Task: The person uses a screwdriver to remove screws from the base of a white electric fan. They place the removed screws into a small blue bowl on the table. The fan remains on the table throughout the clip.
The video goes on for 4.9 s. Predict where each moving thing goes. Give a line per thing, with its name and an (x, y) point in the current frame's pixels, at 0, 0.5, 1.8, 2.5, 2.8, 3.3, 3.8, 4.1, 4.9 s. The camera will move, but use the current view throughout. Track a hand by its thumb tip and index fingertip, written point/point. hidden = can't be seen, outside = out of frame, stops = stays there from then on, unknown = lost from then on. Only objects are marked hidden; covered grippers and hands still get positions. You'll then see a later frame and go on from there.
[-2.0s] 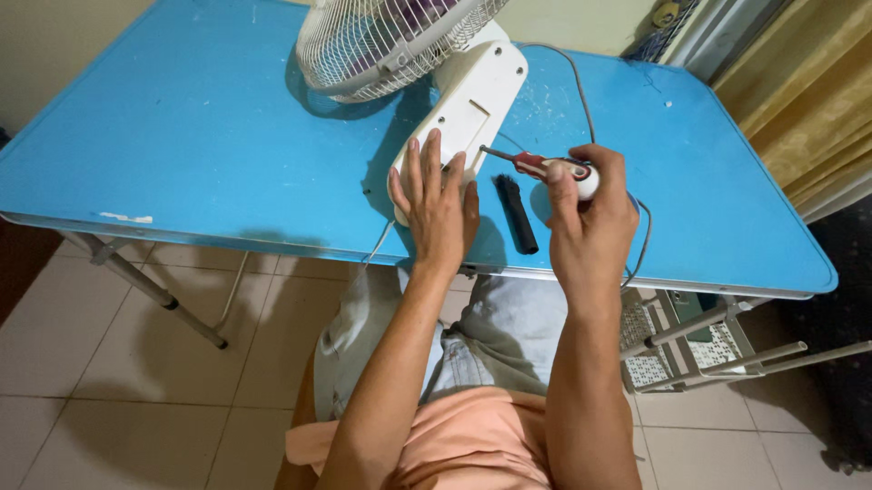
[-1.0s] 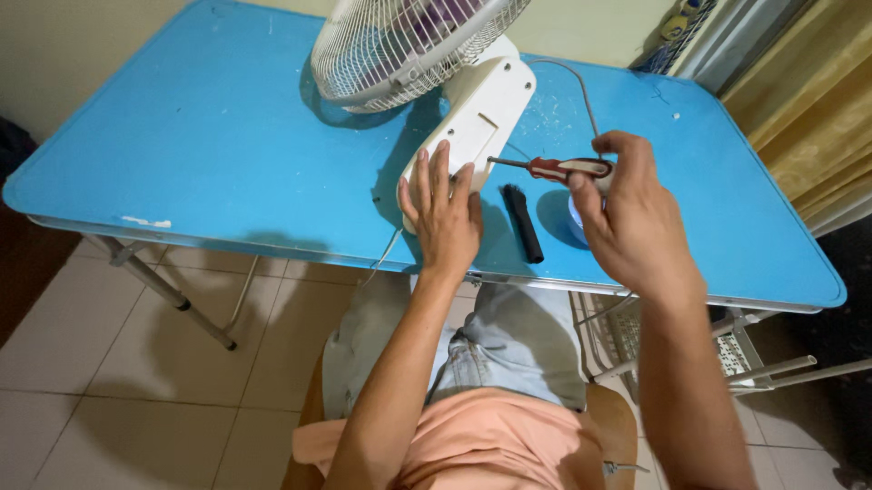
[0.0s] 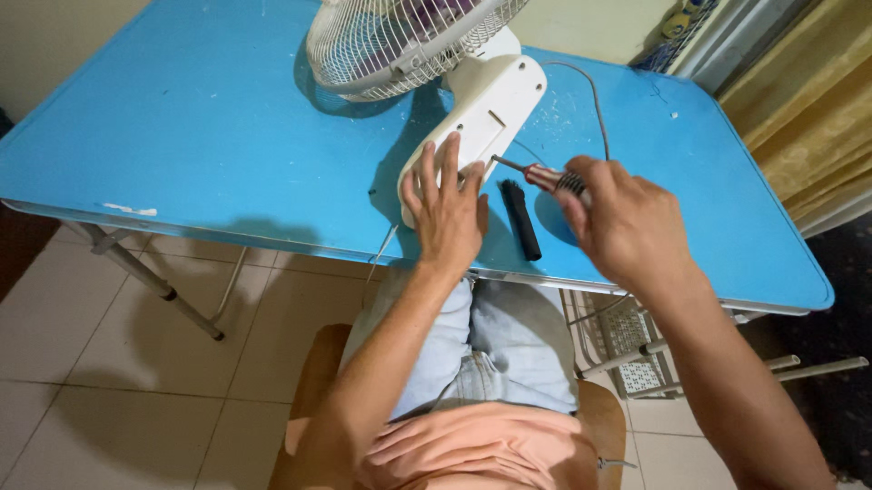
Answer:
flag-patterned screwdriver: (549, 180) (562, 187) (566, 198) (566, 202) (552, 209) (562, 194) (557, 201) stops
right hand: (563, 200)/(576, 168) (578, 217)/(585, 183) (598, 207)/(616, 188) (596, 218)/(613, 205) (571, 220)/(590, 198) (584, 194)/(599, 185) (559, 221)/(581, 198) (552, 223)/(576, 205) (562, 221)/(584, 205)

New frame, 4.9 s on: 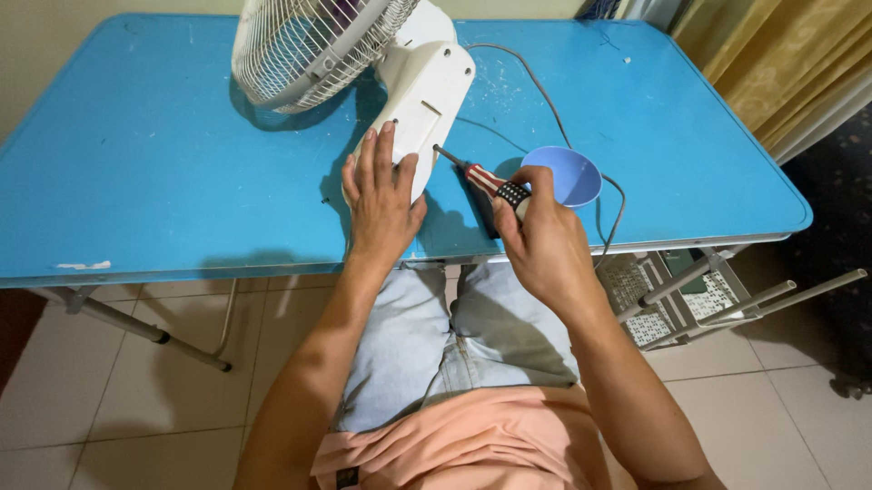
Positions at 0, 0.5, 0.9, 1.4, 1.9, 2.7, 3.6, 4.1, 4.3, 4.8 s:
flag-patterned screwdriver: (489, 182) (491, 188) (492, 177) (509, 181) (471, 170) (473, 168) (450, 136) (494, 182) (503, 193) (503, 185)
right hand: (499, 200)/(519, 180) (500, 219)/(523, 175) (504, 195)/(520, 172) (536, 211)/(548, 183) (495, 196)/(506, 165) (498, 191)/(507, 167) (462, 152)/(480, 120) (516, 198)/(525, 176) (526, 213)/(536, 192) (526, 206)/(537, 186)

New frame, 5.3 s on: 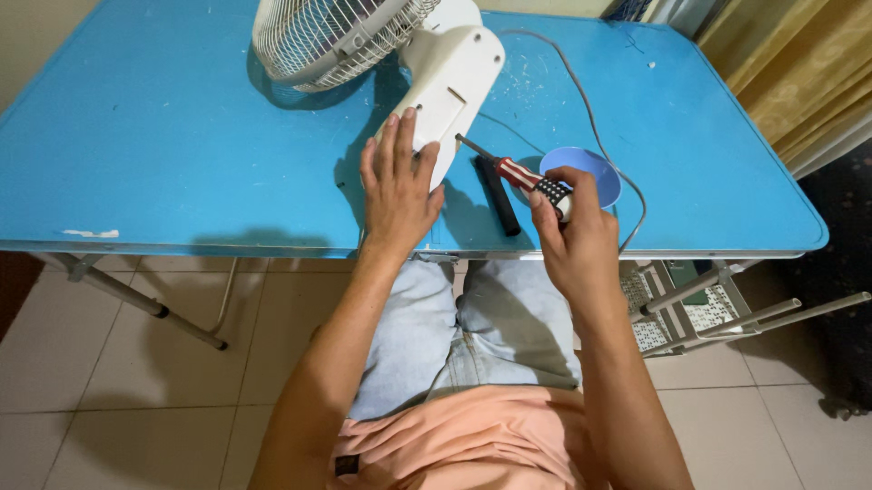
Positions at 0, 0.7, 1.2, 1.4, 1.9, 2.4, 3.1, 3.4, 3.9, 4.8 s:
flag-patterned screwdriver: (520, 177) (515, 187) (515, 180) (515, 183) (514, 190) (518, 195) (514, 206) (522, 198) (560, 185) (559, 91)
right hand: (536, 194)/(552, 179) (529, 218)/(546, 195) (524, 197)/(546, 178) (526, 207)/(545, 188) (525, 215)/(543, 196) (530, 228)/(545, 200) (534, 228)/(547, 203) (542, 226)/(555, 200) (579, 214)/(597, 189) (573, 122)/(597, 95)

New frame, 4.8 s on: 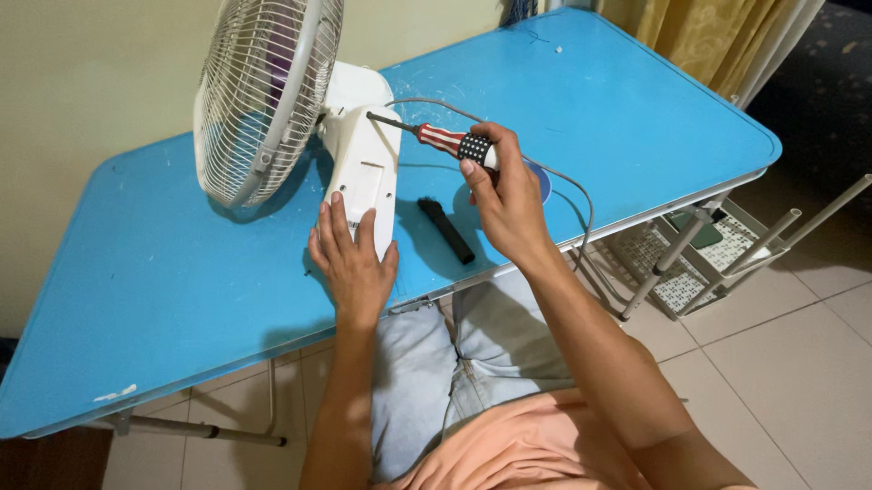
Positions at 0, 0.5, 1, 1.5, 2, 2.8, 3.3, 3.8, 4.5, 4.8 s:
flag-patterned screwdriver: (441, 139) (435, 122) (421, 112) (415, 112) (462, 126) (455, 133) (455, 132) (443, 129) stops
left hand: (393, 245)/(371, 212) (395, 218)/(364, 179) (384, 204)/(362, 165) (385, 199)/(363, 164) (388, 202)/(370, 172) stops
right hand: (463, 160)/(476, 128) (456, 143)/(463, 104) (431, 120)/(459, 96) (421, 119)/(445, 87) (481, 144)/(502, 114) (472, 146)/(491, 118) (476, 145)/(492, 120) (454, 152)/(463, 113) (449, 150)/(464, 115) (447, 144)/(468, 114)

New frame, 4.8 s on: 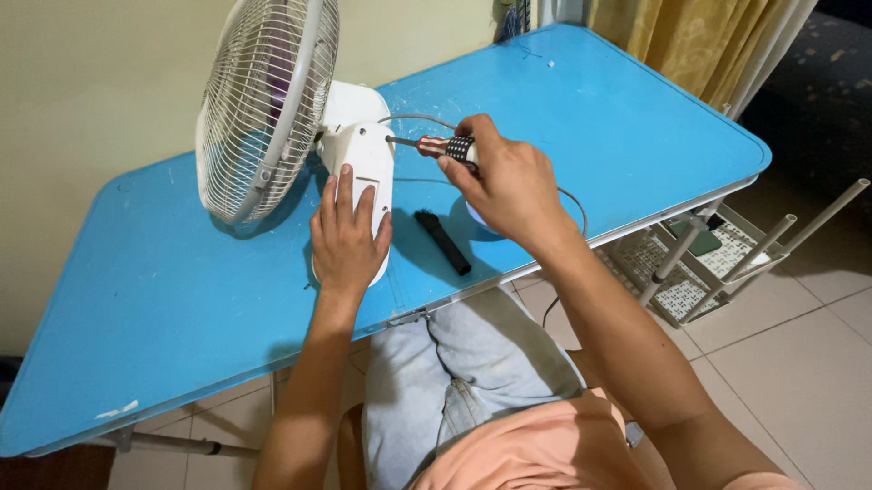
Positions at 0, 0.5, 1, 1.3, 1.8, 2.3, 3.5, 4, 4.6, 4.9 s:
flag-patterned screwdriver: (437, 147) (436, 146) (450, 151) (469, 205) (462, 243) (459, 248) (461, 252) (461, 251) (476, 260) (471, 257)
left hand: (384, 215)/(368, 187) (385, 214)/(368, 187) (385, 214)/(369, 187) (385, 224)/(372, 196) (395, 240)/(377, 206) (397, 244)/(389, 222) (396, 244)/(389, 222) (396, 244)/(389, 223) (488, 213)/(489, 199) (499, 219)/(497, 202)
right hand: (444, 159)/(464, 130) (443, 158)/(463, 132) (458, 165)/(478, 139) (486, 229)/(495, 201) (476, 268)/(487, 239) (470, 271)/(482, 244) (472, 276)/(483, 250) stops

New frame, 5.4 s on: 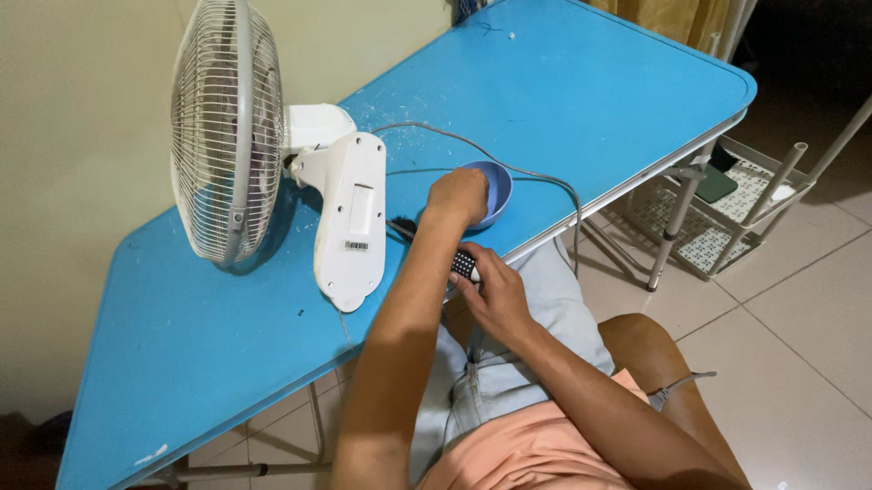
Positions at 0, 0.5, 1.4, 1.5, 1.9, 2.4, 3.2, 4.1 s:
flag-patterned screwdriver: (459, 260) (443, 252) (466, 257) (469, 259) (469, 263) (474, 265) (428, 283) (409, 298)
small dark screw: hidden hidden (381, 243) (384, 247) (384, 255) (386, 257) (354, 269) (339, 272)
left hand: (474, 200)/(482, 197) (426, 190)/(428, 180) (378, 257)/(383, 249) (377, 256)/(385, 250) (379, 257)/(386, 250) (385, 260)/(385, 251) (342, 274)/(350, 257) (338, 278)/(350, 263)
right hand: (453, 272)/(459, 244) (449, 271)/(457, 242) (495, 265)/(496, 248) (496, 267)/(497, 251) (497, 270)/(496, 254) (501, 269)/(500, 255) (452, 295)/(454, 275) (432, 319)/(434, 288)

